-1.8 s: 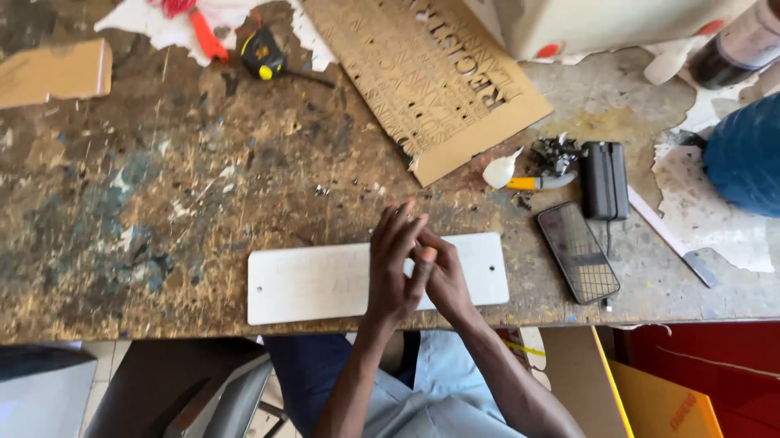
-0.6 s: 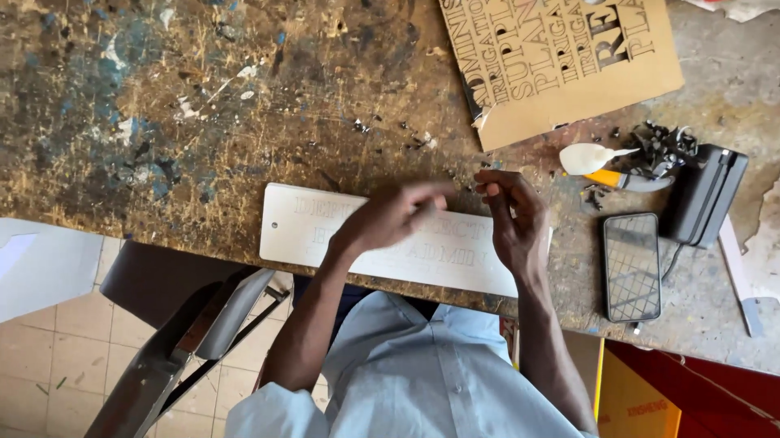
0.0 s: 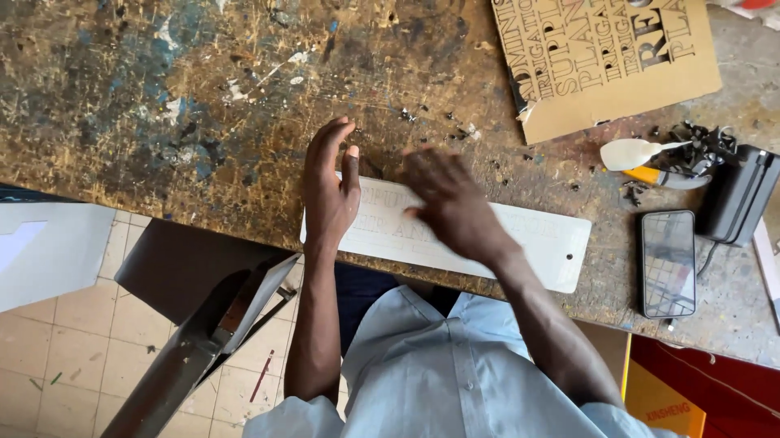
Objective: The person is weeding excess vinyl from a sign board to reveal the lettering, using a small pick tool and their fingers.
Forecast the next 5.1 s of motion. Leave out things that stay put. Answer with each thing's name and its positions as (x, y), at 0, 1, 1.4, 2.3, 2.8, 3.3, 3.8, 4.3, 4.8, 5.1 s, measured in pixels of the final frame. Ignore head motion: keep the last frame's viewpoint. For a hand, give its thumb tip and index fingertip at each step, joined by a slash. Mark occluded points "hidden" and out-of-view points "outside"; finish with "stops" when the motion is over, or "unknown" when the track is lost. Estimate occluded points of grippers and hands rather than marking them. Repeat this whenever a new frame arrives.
brown cardboard lettering stencil: (603, 49) (603, 49) (603, 49) (603, 49) (603, 49) (603, 49) (624, 49) (556, 28) (499, 32) outside
left hand: (354, 151)/(353, 125) (361, 158)/(346, 127) (426, 138)/(423, 104) (481, 162)/(495, 132) (519, 159)/(536, 131) (573, 161)/(585, 129) (556, 143)/(573, 112) (447, 162)/(472, 127) (398, 141)/(393, 109) (406, 138)/(380, 111)
right hand: (413, 207)/(407, 176) (370, 175)/(369, 129) (438, 168)/(444, 125) (535, 209)/(548, 183) (517, 206)/(544, 171) (619, 186)/(671, 166) (624, 169)/(704, 148) (499, 185)/(520, 144) (421, 189)/(423, 143) (471, 156)/(475, 118)

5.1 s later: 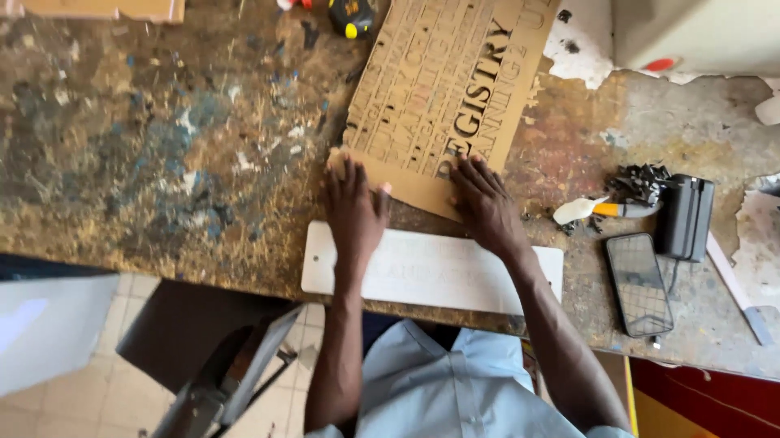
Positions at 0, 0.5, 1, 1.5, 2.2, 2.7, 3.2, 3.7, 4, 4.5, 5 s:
brown cardboard lettering stencil: (448, 79) (412, 79) (399, 84) (363, 114) (361, 134) (361, 139) (369, 138) stops
red utility knife: (301, 4) (301, 4) (301, 4) (301, 4) (301, 4) (301, 4) (301, 4) (301, 4) (301, 4) (301, 4) outside
left hand: (390, 188)/(367, 167) (353, 196)/(336, 171) (380, 199)/(355, 166) (299, 227)/(280, 183) (355, 219)/(333, 192) (356, 223)/(341, 195) (413, 325)/(415, 247) (416, 309)/(408, 250) (418, 276)/(403, 241) (323, 13)/outside outside
right hand: (448, 199)/(447, 168) (380, 217)/(361, 187) (403, 172)/(417, 134) (340, 231)/(346, 188) (398, 233)/(409, 195) (399, 221)/(407, 203) (414, 290)/(410, 234) (426, 310)/(400, 244) (411, 296)/(401, 230) (383, 65)/(383, 45) unknown

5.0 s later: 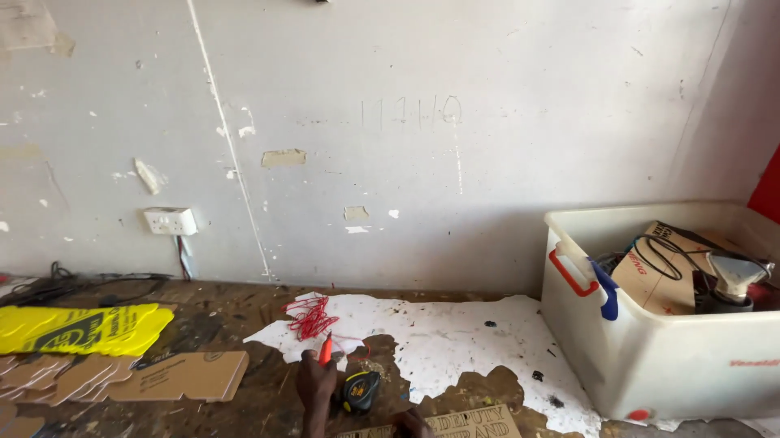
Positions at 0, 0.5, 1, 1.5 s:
red utility knife: (325, 352) outside outside outside
tangled red wire: (311, 318) (349, 369) (339, 362) (339, 362)
left hand: (334, 356)/(316, 353) outside outside outside

